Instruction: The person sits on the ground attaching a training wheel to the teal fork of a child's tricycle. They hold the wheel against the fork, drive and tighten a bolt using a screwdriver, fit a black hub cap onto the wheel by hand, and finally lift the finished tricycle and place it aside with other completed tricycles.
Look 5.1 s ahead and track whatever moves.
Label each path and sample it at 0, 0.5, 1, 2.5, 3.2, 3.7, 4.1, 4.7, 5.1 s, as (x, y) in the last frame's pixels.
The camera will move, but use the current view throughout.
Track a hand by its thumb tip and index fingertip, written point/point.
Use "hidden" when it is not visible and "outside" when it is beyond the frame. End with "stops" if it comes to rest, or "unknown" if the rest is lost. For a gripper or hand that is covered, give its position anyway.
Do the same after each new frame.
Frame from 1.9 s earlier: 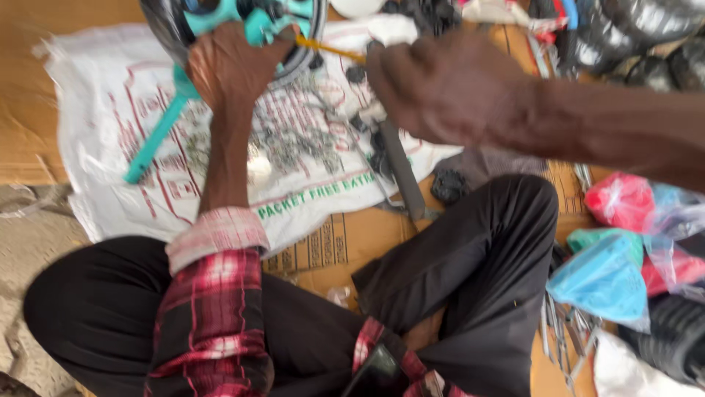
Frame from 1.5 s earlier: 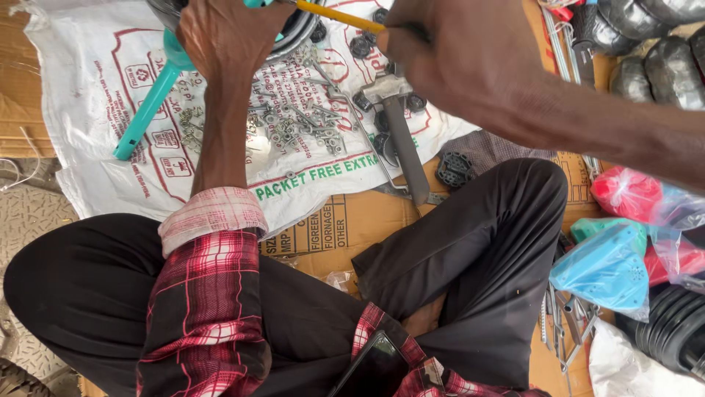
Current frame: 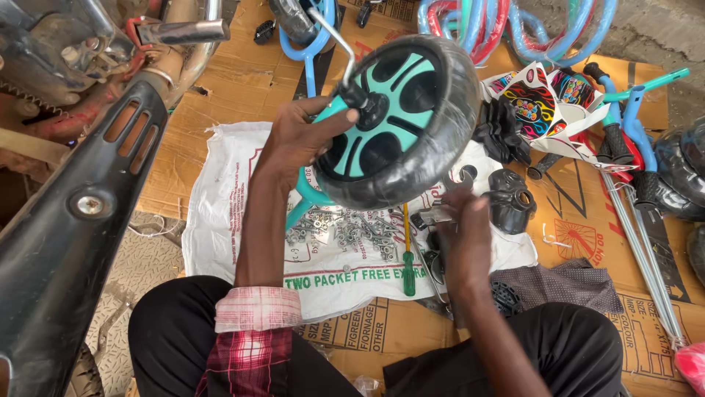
black and teal wheel with teal fork: (391, 121) (313, 110) (291, 123) (289, 121) (294, 111) (296, 113) (299, 115) (299, 122) (298, 130)
black plastic pedal: (503, 298) (503, 298) (503, 298) (503, 298) (498, 293) (449, 104) (404, 100) (356, 110) (354, 114)
left hand: (355, 116)/(353, 117) (332, 132)/(311, 115) (331, 149)/(309, 139) (334, 134)/(338, 110) (347, 135)/(341, 110) (366, 119)/(358, 108) (371, 121)/(361, 108) (357, 95)/(360, 117) (390, 124)/(372, 75)
right hand: (483, 203)/(456, 194) (483, 199)/(481, 188) (475, 211)/(478, 205) (444, 234)/(449, 208) (490, 307)/(493, 289) (464, 128)/(475, 107) (428, 115)/(436, 98) (392, 161)/(390, 160) (383, 220)/(380, 212)

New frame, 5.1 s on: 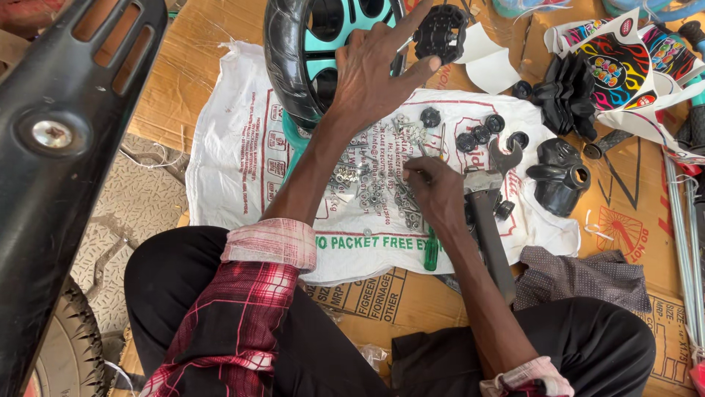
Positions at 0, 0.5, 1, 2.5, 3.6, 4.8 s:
black and teal wheel with teal fork: (331, 55) (328, 59) (327, 66) (333, 46) (331, 72) (330, 71)
left hand: (445, 62)/outside (450, 63)/(445, 1) (444, 64)/(441, 9) (432, 33)/(427, 20) (450, 42)/(437, 28) (456, 45)/(438, 39)
right hand: (409, 176)/(407, 167) (429, 182)/(423, 173) (340, 216)/(332, 185) (395, 165)/(392, 164) (459, 56)/(463, 59) (458, 53)/(467, 51)

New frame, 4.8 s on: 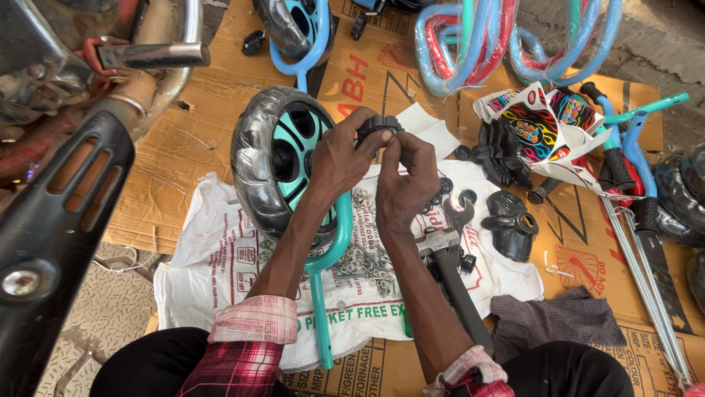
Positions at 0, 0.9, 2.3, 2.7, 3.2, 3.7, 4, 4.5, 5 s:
black and teal wheel with teal fork: (286, 163) (285, 162) (288, 152) (308, 110) (345, 56) (400, 131) (354, 134) (325, 155) (326, 150)
black plastic pedal: (379, 130) (380, 127) (372, 119) (348, 32) (417, 4) (320, 34) (253, 61) hidden hidden
hammer with dark handle: (457, 287) (457, 287) (457, 287) (453, 278) (455, 270) stops
left hand: (390, 133)/(376, 128) (395, 133)/(377, 125) (342, 182)/(323, 134) (338, 107)/(302, 60) (357, 95)/(344, 31) (342, 141)/(348, 93) (307, 134)/(314, 94) (221, 107)/(236, 109) (349, 148)/(332, 130)
right hand: (392, 139)/(399, 137) (393, 135)/(415, 125) (416, 247)/(415, 266) (438, 284)/(426, 278) (405, 285)/(397, 277) (464, 196)/(436, 185) (419, 184)/(415, 171) (374, 216)/(361, 203) (382, 299)/(376, 289)

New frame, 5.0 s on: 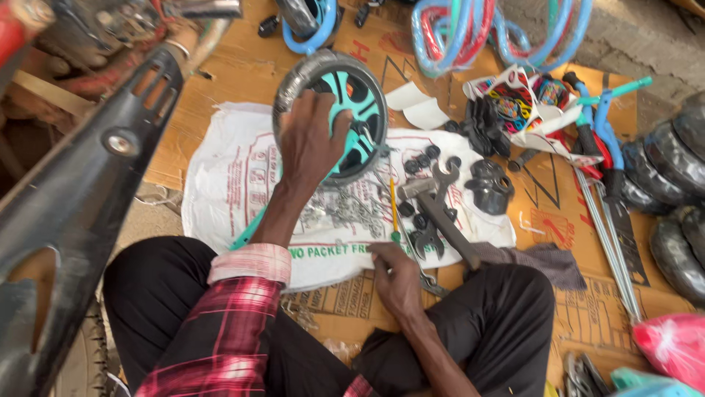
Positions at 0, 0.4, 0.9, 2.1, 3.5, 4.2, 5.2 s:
yellow screwdriver with green handle: (394, 215) (394, 215) (394, 215) (393, 228) (403, 241) (404, 244) (397, 242)
left hand: (350, 116)/(335, 100) (342, 145)/(348, 106) (346, 151)/(347, 112) (293, 200)/(301, 202) (352, 179)/(352, 179) (350, 179)/(348, 174) (347, 170)/(353, 165)
right hand: (376, 256)/(371, 246) (411, 246)/(407, 241) (399, 254)/(400, 245) (392, 253)/(403, 247) (425, 288)/(429, 261) (424, 289)/(428, 262) (412, 284)/(418, 261)

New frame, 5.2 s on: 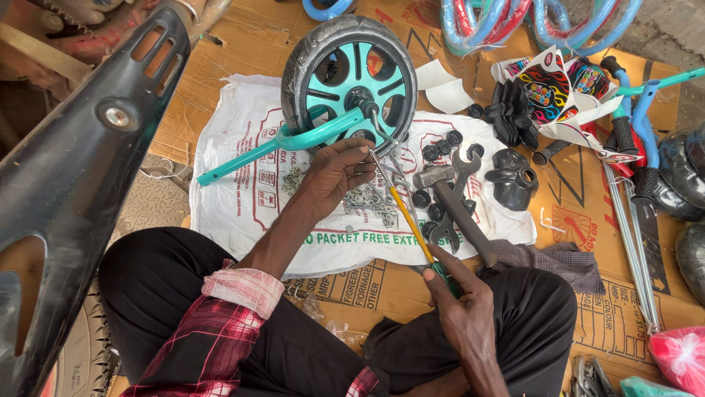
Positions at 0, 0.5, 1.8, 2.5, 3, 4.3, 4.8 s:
yellow screwdriver with green handle: (418, 235) (418, 217) (416, 179) (463, 172) (462, 170) (473, 176) (467, 169)
left hand: (364, 151)/(370, 146) (361, 136)/(365, 136) (367, 131)/(343, 129) (391, 127)/(363, 134) (392, 130)/(363, 139) (393, 136)/(363, 145) (392, 138)/(363, 144)
right hand: (425, 275)/(432, 250) (429, 252)/(436, 226) (437, 217)/(436, 189) (481, 195)/(482, 170) (488, 201)/(483, 172) (490, 201)/(495, 189) (502, 200)/(495, 176)

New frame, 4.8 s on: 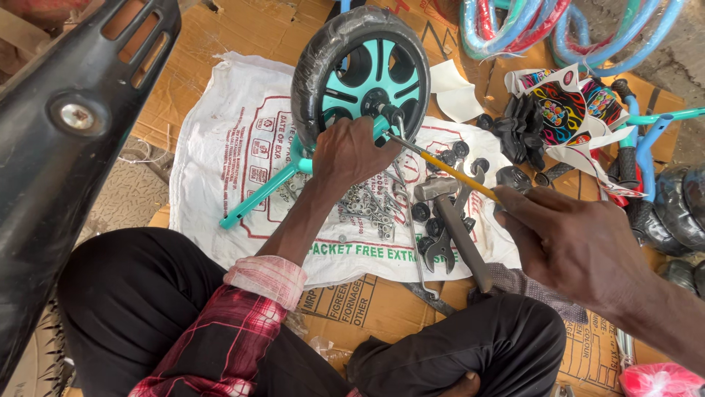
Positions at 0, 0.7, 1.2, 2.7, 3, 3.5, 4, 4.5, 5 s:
yellow screwdriver with green handle: (476, 186) (476, 176) (479, 186) (478, 178) (478, 177) (485, 174) (478, 177) stops
left hand: (397, 139)/(366, 141) (403, 143)/(366, 145) (403, 139)/(366, 142) (399, 137)/(362, 142) (403, 137)/(363, 143) (397, 135)/(360, 144) (409, 163)/(359, 148) (403, 149)/(357, 142) (407, 161)/(359, 149)
right hand: (509, 225)/(503, 197) (532, 215)/(508, 179) (512, 216)/(508, 205) (518, 207)/(503, 177) (520, 198)/(519, 187) (520, 209)/(515, 181) (503, 201)/(503, 179) (509, 204)/(509, 185) (506, 205)/(504, 180)

